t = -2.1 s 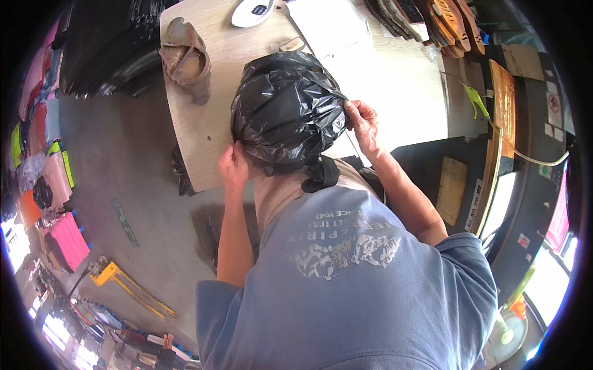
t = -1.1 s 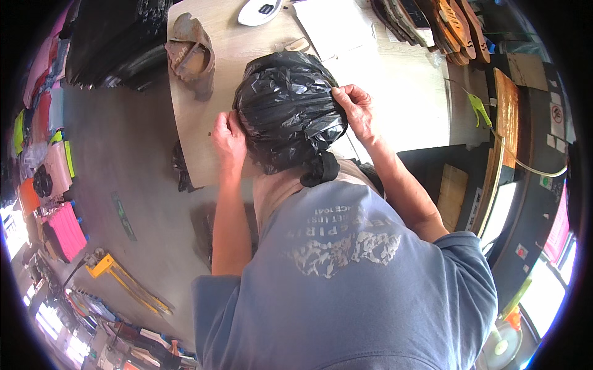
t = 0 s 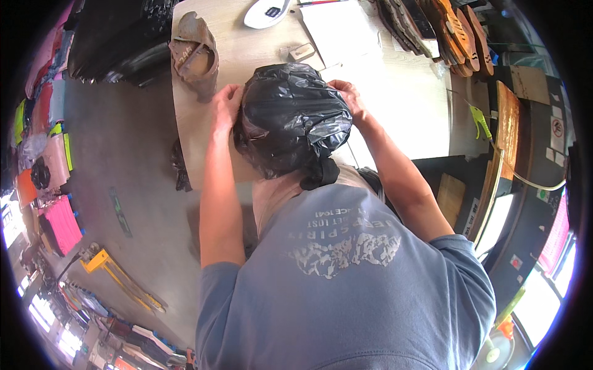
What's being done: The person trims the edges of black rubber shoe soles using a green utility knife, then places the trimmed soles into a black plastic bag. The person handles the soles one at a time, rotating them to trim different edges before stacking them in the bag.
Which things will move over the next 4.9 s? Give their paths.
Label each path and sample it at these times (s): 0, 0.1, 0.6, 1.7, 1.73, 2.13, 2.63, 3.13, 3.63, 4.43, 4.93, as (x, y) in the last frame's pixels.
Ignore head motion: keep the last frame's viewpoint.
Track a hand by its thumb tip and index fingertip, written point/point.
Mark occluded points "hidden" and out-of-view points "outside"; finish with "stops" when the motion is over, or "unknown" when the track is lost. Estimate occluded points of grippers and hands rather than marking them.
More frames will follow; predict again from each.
left hand: (242, 87)/(245, 88) (242, 87)/(245, 89) (241, 90)/(244, 93) (261, 159)/(248, 152) (261, 163)/(246, 154) (274, 159)/(267, 160) (271, 158)/(267, 156) (262, 155)/(261, 151) (240, 114)/(238, 113) (243, 85)/(247, 93) (256, 84)/(258, 91)
right hand: (327, 89)/(319, 92) (323, 96)/(319, 91) (312, 85)/(314, 84) (330, 148)/(332, 134) (332, 151)/(336, 136) (331, 148)/(332, 143) (331, 148)/(333, 140) (332, 144)/(327, 133) (334, 104)/(329, 103) (317, 78)/(311, 77) (316, 76)/(309, 79)

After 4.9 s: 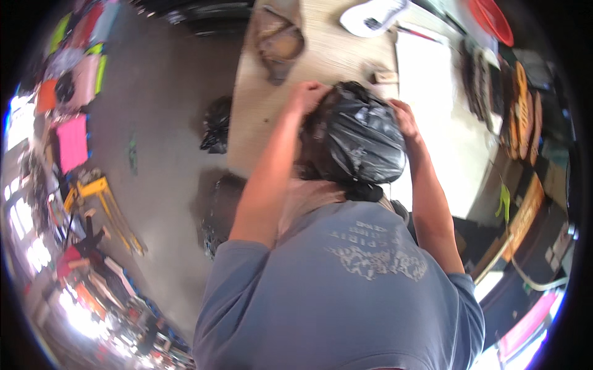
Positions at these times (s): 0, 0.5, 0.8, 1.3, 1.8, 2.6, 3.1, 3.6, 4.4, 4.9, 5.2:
black plastic bag: (354, 134) (360, 130) (358, 129) (363, 129) (355, 128) (355, 135) (354, 139) (353, 140) (351, 149) stops
left hand: (331, 87)/(327, 93) (335, 85)/(331, 89) (322, 92)/(323, 97) (319, 99)/(319, 100) (305, 96)/(304, 101) (303, 98)/(311, 107) (306, 103)/(316, 105) (306, 104)/(323, 106) (306, 115)/(324, 118) (307, 116)/(326, 118) (309, 118)/(329, 120)
right hand: (388, 103)/(379, 102) (395, 104)/(386, 105) (411, 122)/(399, 113) (405, 120)/(398, 112) (386, 123)/(386, 128) (384, 134)/(385, 141) (380, 138)/(374, 134) (382, 142)/(373, 139) (368, 155)/(369, 139) (368, 153)/(368, 137) (377, 157)/(366, 143)

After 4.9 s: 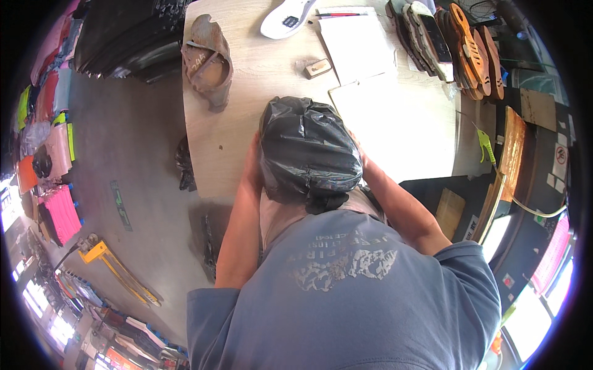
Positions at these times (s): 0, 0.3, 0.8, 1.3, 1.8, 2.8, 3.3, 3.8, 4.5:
black plastic bag: (309, 149) (309, 151) (310, 144) (288, 71) (284, 135) (273, 132) (272, 134) (276, 135) (285, 132)
stack of black rubber soles: hidden hidden hidden (288, 78) (285, 135) (284, 140) (280, 148) (282, 146) (289, 141)
left hand: (255, 131)/(276, 127) (256, 132)/(278, 127) (257, 126)/(286, 122) (182, 22)/(212, 17) (264, 159)/(258, 158) (296, 167)/(276, 133) (298, 173)/(273, 139) (299, 174)/(278, 140) (298, 169)/(278, 138)
right hand: (327, 146)/(323, 131) (335, 147)/(322, 137) (329, 151)/(317, 139) (348, 57)/(336, 23) (315, 159)/(304, 156) (325, 166)/(301, 159) (273, 131)/(260, 112) (278, 104)/(271, 95) (314, 95)/(309, 72)

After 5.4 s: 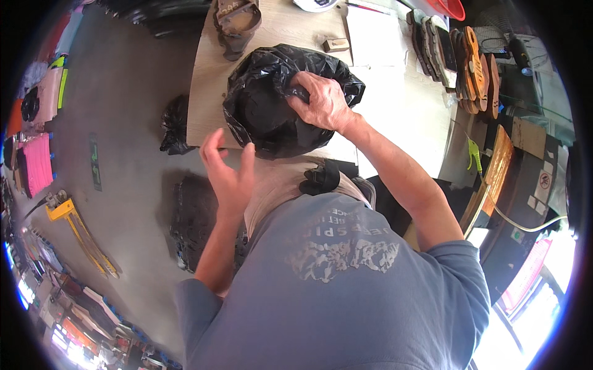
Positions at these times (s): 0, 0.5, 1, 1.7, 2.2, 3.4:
black plastic bag: (285, 98) (292, 117) (322, 100) (280, 90) (268, 69) (275, 60)
left hand: (247, 146)/(227, 134) (294, 178)/(303, 172) (296, 67)/(314, 60) (351, 63)/(343, 49) (324, 32)/(331, 47) (314, 104)/(291, 59)
right hand: (292, 100)/(294, 85) (296, 96)/(298, 80) (366, 60)/(360, 18) (315, 44)/(291, 9) (296, 119)/(294, 72) (293, 76)/(286, 47)

